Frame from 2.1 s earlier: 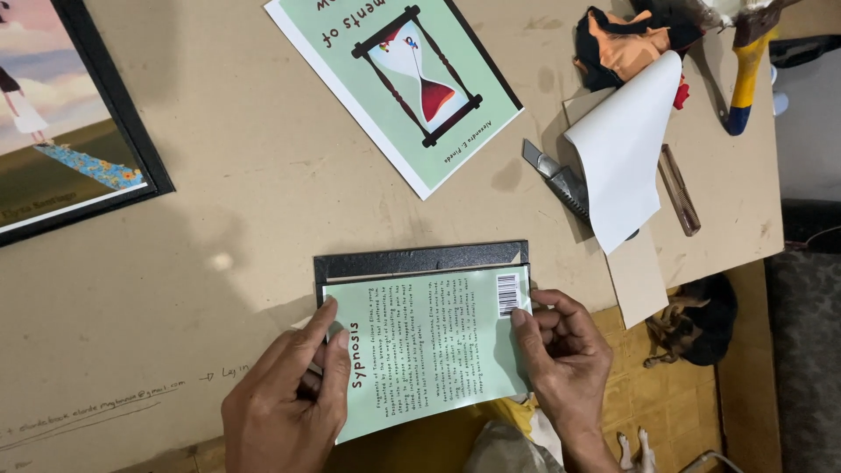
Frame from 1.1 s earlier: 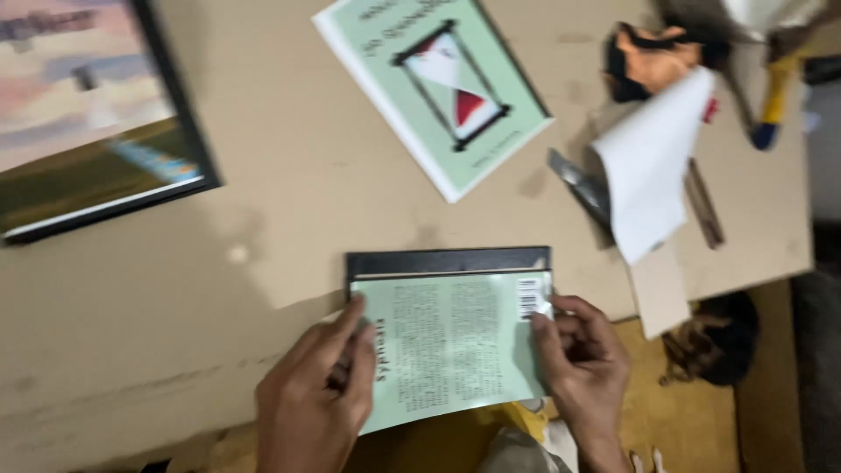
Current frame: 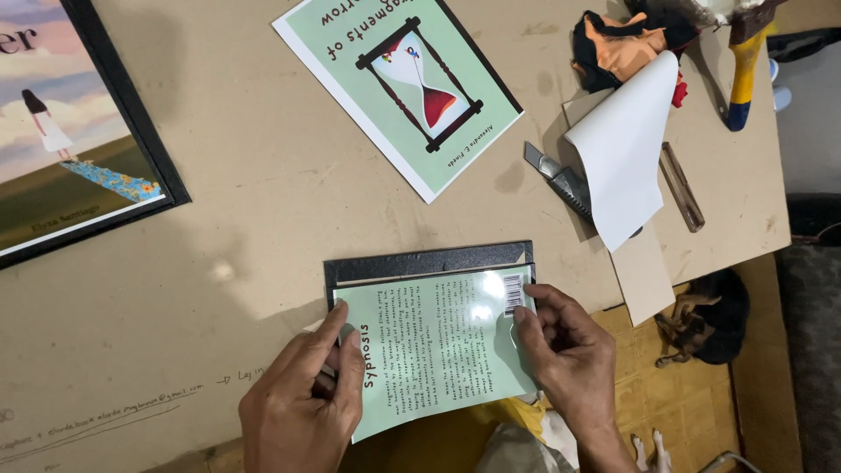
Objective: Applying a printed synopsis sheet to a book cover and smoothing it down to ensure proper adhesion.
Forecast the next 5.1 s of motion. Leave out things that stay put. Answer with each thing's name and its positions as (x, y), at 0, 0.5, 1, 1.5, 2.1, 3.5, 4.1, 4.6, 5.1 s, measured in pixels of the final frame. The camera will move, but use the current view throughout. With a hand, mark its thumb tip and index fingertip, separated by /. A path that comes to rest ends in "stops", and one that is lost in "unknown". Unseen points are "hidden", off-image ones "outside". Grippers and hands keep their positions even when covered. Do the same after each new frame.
green synopsis sheet: (436, 348) (434, 345) (438, 345) (376, 415) (351, 442) (441, 355) (445, 356) (437, 353) (431, 367)
left hand: (356, 344)/(342, 306) (354, 341)/(343, 306) (352, 336)/(345, 305) (344, 349)/(341, 307) (350, 413)/(343, 301) (457, 390)/(443, 323) (444, 378)/(412, 288) (406, 351)/(365, 279) (466, 357)/(453, 291)
right hand: (520, 318)/(524, 291) (520, 318)/(524, 290) (523, 313)/(528, 287) (518, 309)/(523, 284) (517, 308)/(521, 286) (539, 387)/(540, 361) (500, 451)/(485, 388) (483, 330)/(497, 267) (491, 330)/(502, 266)

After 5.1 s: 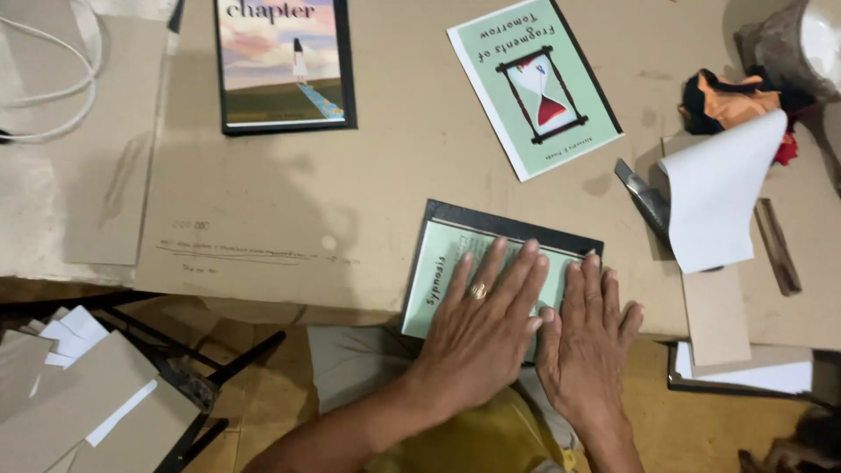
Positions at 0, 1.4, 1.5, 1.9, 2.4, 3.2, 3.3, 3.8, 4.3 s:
green synopsis sheet: (497, 292) (504, 302) (503, 310) (478, 323) (425, 310) (226, 271) stops
black hardcover book: (502, 282) (502, 282) (502, 282) (484, 291) (433, 301) (238, 275) stops
green hourglass cover sheet: (535, 87) (535, 87) (535, 87) (535, 87) (535, 87) (511, 139) (509, 174) (469, 222) (472, 261)
white backing paper: (719, 191) (719, 191) (719, 191) (719, 191) (719, 191) (719, 191) (719, 191) (584, 423) hidden
left hand: (522, 320)/(528, 258) (487, 358)/(520, 336) (479, 353)/(502, 341) (409, 319)/(402, 283) (440, 371)/(467, 335) (411, 313)/(392, 285) (485, 295)/(480, 267) (486, 269)/(480, 218) (503, 354)/(496, 284)
right hand: (551, 309)/(575, 261) (564, 302)/(574, 251) (565, 302)/(573, 250) (520, 347)/(543, 301) (526, 360)/(527, 319) (558, 203)/(597, 149) (620, 239)/(696, 187) (584, 412)/(561, 416) (604, 356)/(594, 342)

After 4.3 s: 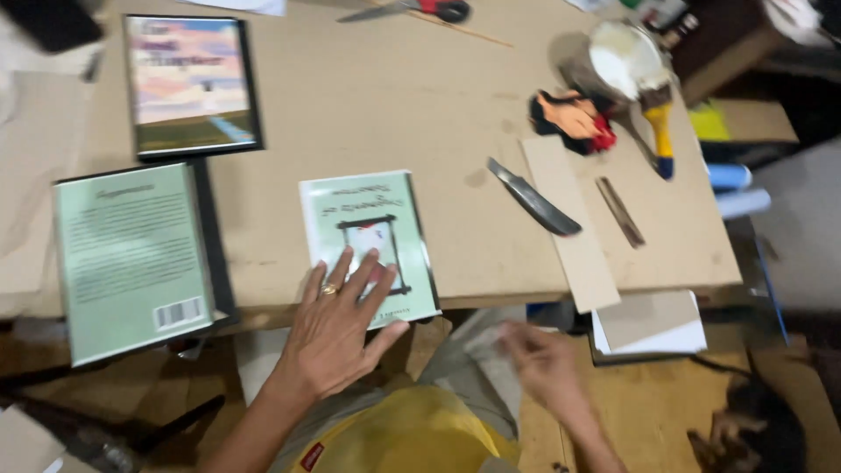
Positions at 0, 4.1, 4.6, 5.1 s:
green synopsis sheet: (134, 260) (189, 261) (186, 261) (207, 259)
black hardcover book: (145, 259) (195, 260) (192, 260) (217, 258)
black utility knife: (535, 198) hidden hidden (536, 278)
left hand: (406, 326)/(394, 269) (193, 360)/(196, 328) (189, 362)/(192, 329) (207, 356)/(215, 321)

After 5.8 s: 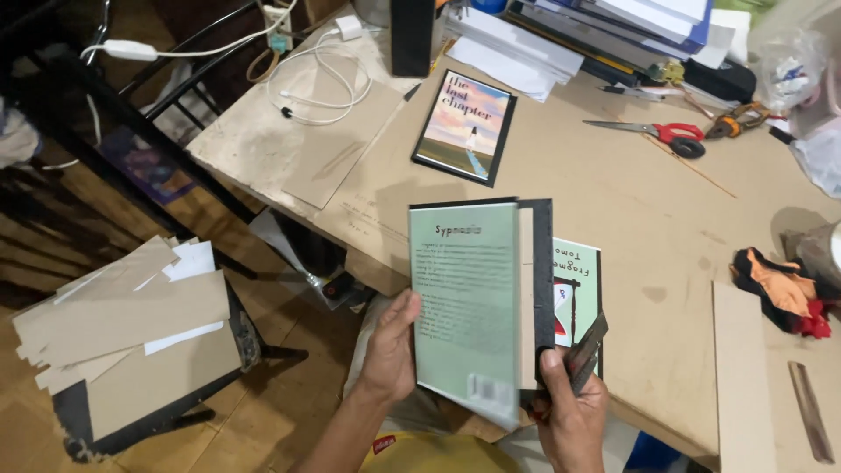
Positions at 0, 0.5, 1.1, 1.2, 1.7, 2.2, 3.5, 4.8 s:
green synopsis sheet: (465, 310) (472, 302) (445, 269) (440, 274) (448, 289) (437, 297) (459, 307) (454, 303)
black hardcover book: (482, 297) (486, 301) (455, 264) (450, 268) (460, 286) (451, 295) (450, 305) (447, 302)
black utility knife: (585, 355) (580, 350) (606, 333) (589, 338) (558, 329) (543, 342) (536, 360) (532, 352)
left hand: (417, 298)/(440, 289) (417, 296)/(438, 287) (415, 305)/(416, 277) (414, 308)/(412, 275) (417, 314)/(422, 284) (383, 302)/(404, 266) (403, 310)/(400, 289) (393, 306)/(393, 291)
right hand: (549, 356)/(542, 368) (545, 351)/(538, 361) (577, 327)/(567, 320) (558, 331)/(551, 324) (526, 336)/(525, 327) (519, 345)/(516, 335) (509, 359)/(508, 352) (505, 357)/(503, 354)

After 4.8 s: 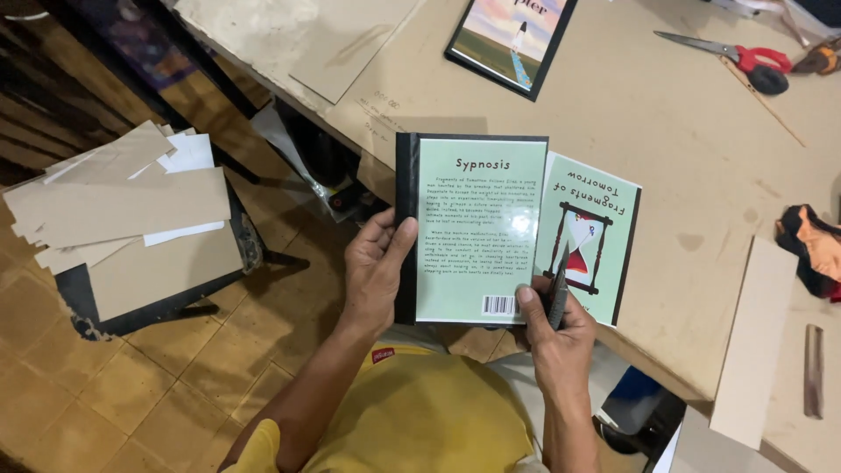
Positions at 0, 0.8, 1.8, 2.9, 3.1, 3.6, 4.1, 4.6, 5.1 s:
black hardcover book: (470, 229) (485, 298) (443, 245) (442, 220) (459, 224) (464, 221) (500, 221) (511, 287) (519, 256)
green hourglass cover sheet: (585, 239) (585, 239) (585, 239) (547, 260) (492, 248) (458, 229) (501, 236) (542, 269) (578, 275)
black utility knife: (559, 292) (586, 283) (607, 318) (728, 305) stops
left hand: (413, 226)/(413, 210) (451, 308)/(440, 295) (392, 238)/(392, 213) (408, 212)/(405, 204) (413, 217)/(430, 213) (428, 228)/(429, 214) (466, 272)/(450, 223) (466, 260)/(482, 233) (481, 288)/(486, 258)
right hand: (525, 293)/(522, 290) (549, 300)/(546, 273) (580, 306)/(579, 289) (546, 335)/(557, 318) (498, 317)/(492, 306) (472, 306)/(458, 287) (532, 300)/(536, 278) (615, 294)/(613, 273) (566, 343)/(573, 347)

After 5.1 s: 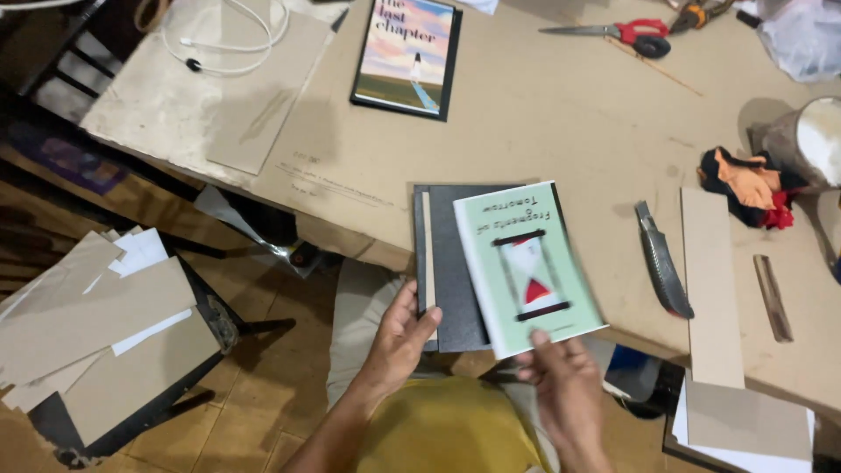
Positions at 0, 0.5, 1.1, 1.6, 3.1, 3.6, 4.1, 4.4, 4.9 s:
green synopsis sheet: hidden hidden hidden hidden (584, 280) (558, 278) (548, 274) hidden hidden
black hardcover book: (467, 268) (468, 271) (461, 270) (462, 268) (577, 276) (554, 274) (544, 272) (481, 253) (475, 254)
green hourglass cover sheet: (528, 269) (508, 278) (555, 293) (548, 296) (533, 205) (510, 197) (506, 227) (503, 249) (490, 257)
left hand: (438, 308)/(439, 278) (437, 301)/(442, 279) (410, 285)/(420, 264) (411, 284)/(415, 266) (521, 323)/(525, 284) (508, 277)/(496, 227) (511, 296)/(476, 229) (463, 299)/(501, 251) (441, 274)/(462, 267)
right hand: (535, 337)/(542, 340) (526, 351)/(509, 360) (629, 324)/(618, 311) (620, 312)/(619, 290) (604, 290)/(580, 256) (578, 279)/(570, 263) (585, 272)/(563, 246) (477, 311)/(496, 250) (532, 270)/(536, 258)

